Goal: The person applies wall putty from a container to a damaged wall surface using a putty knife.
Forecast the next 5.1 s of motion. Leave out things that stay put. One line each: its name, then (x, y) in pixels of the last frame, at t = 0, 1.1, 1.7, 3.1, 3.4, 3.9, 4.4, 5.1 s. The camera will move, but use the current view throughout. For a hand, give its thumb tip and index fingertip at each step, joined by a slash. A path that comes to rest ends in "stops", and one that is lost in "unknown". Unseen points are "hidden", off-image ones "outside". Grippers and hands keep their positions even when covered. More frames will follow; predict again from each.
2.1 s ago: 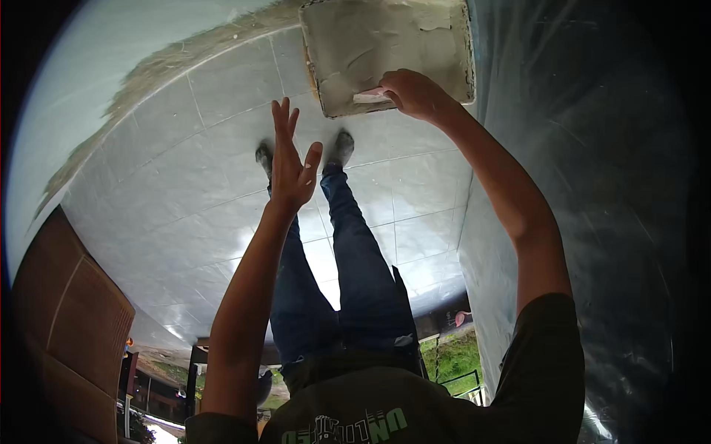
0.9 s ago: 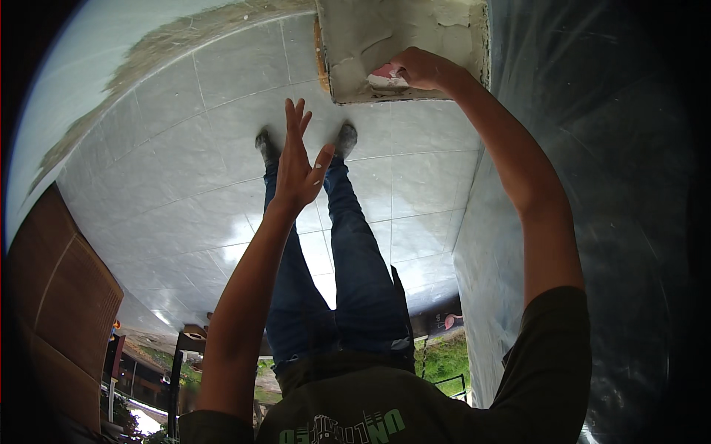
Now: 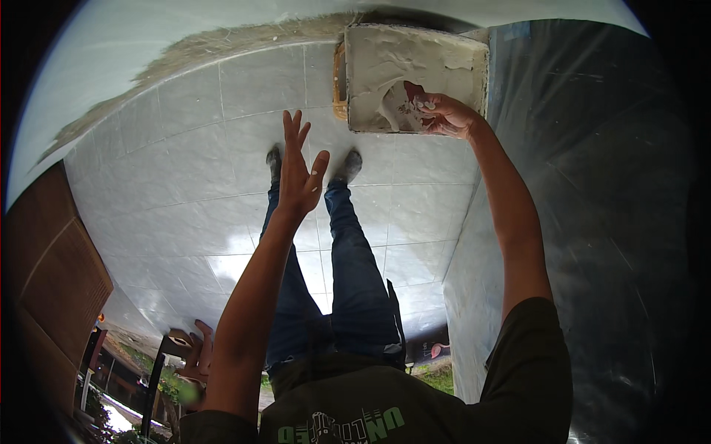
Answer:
red plastic putty knife: (409, 107) (411, 141) (376, 154) hidden hidden hidden hidden hidden
right hand: (416, 106)/(406, 102) (420, 141)/(415, 138) (387, 158)/(381, 154) unknown

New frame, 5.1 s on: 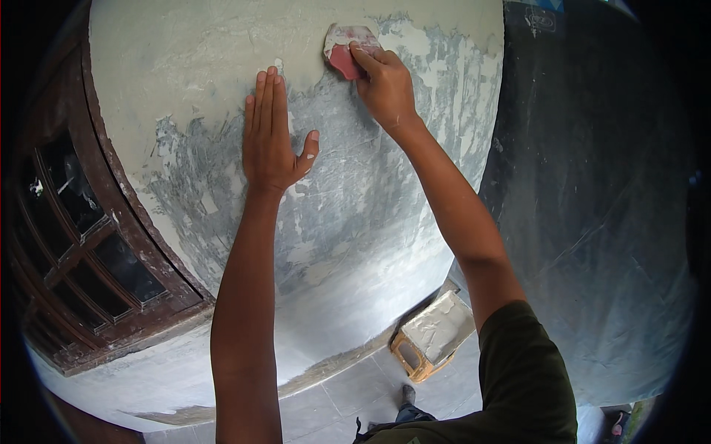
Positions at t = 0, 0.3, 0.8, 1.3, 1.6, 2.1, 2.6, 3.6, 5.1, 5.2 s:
red plastic putty knife: (350, 51) (348, 89) (360, 69) (369, 51) (341, 114) (326, 121) (342, 53) (359, 49) (367, 47) (358, 89)
left hand: (313, 126)/(278, 74) (311, 129)/(275, 76) (315, 127)/(278, 74) (312, 129)/(274, 76) (309, 130)/(271, 77) (292, 142)/(255, 88) (266, 142)/(242, 85) (268, 141)/(245, 85) (262, 144)/(241, 89) unknown
right hand: (364, 74)/(355, 44) (359, 120)/(351, 89) (367, 99)/(361, 66) (371, 78)/(373, 47) (349, 143)/(341, 109) (332, 150)/(327, 116) (346, 79)/(349, 52) (369, 72)/(364, 41) (378, 71)/(372, 44) (370, 116)/(363, 87)

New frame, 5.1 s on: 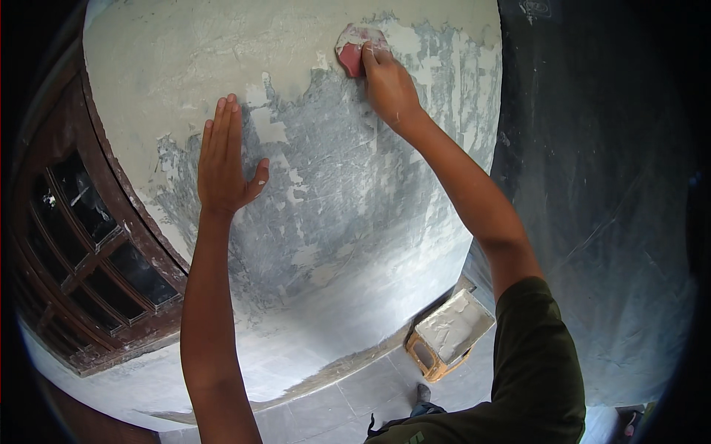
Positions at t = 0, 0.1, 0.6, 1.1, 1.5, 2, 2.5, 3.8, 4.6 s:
red plastic putty knife: (360, 50) (355, 92) (348, 105) (345, 105) (346, 76) (341, 97) (328, 108) (362, 42) (330, 62)
right hand: (373, 73)/(365, 46) (369, 119)/(360, 90) (362, 135)/(354, 102) (364, 131)/(351, 100) (358, 103)/(354, 74) (353, 124)/(347, 96) (343, 138)/(331, 104) (366, 72)/(367, 44) (338, 94)/(335, 61)

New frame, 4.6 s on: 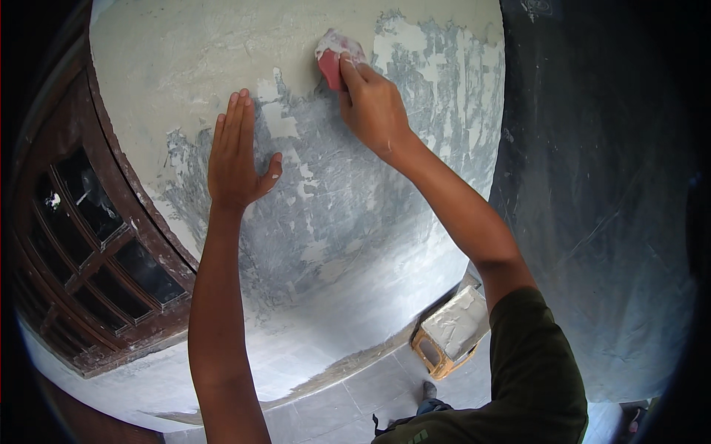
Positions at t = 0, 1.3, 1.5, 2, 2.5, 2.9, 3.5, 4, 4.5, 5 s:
red plastic putty knife: (338, 59) (328, 117) (377, 25) (367, 35) (363, 40) (375, 33) (359, 71) (362, 75) (434, 190) (490, 241)
left hand: (277, 148)/(249, 96) (275, 151)/(248, 98) (270, 152)/(251, 95) (274, 150)/(250, 95) (283, 144)/(261, 91) (302, 131)/(291, 81) (301, 131)/(291, 83) (298, 129)/(283, 81) (314, 147)/(296, 102) (446, 239)/(424, 209)
right hand: (347, 90)/(343, 58) (350, 125)/(337, 97) (382, 54)/(379, 25) (375, 65)/(368, 38) (370, 67)/(365, 43) (378, 64)/(376, 37) (365, 100)/(359, 75) (368, 106)/(362, 78) (441, 208)/(433, 205) (495, 248)/(488, 245)

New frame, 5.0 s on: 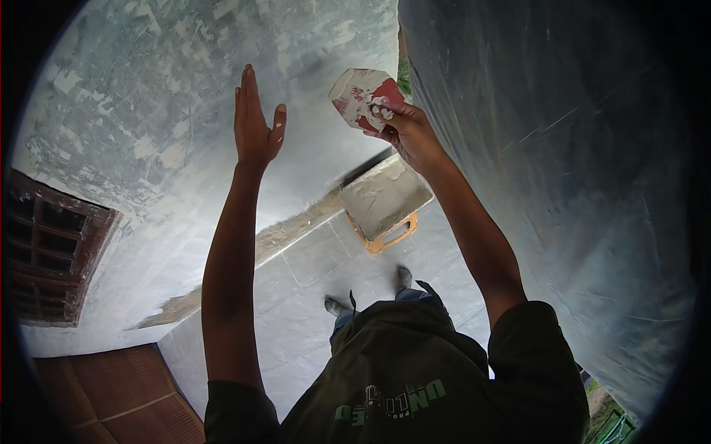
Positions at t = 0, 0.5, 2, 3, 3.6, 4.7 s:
red plastic putty knife: (368, 100) (414, 176) (418, 230) (377, 224) (376, 220) (310, 127)
left hand: (283, 100)/(249, 68) (363, 174)/(339, 150) unknown
right hand: (375, 110)/(367, 105) (418, 182)/(414, 181) (423, 231)/(424, 229) (381, 217)/(376, 220) (376, 215)/(372, 219) (321, 132)/(314, 129)

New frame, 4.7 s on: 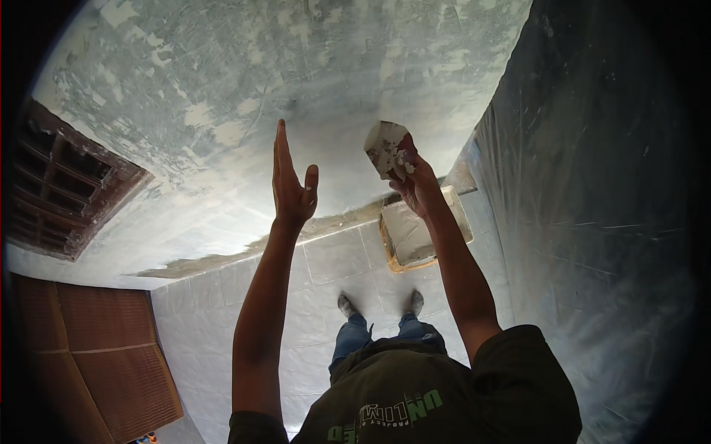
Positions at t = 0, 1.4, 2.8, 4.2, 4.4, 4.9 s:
red plastic putty knife: (390, 150) hidden hidden hidden hidden outside

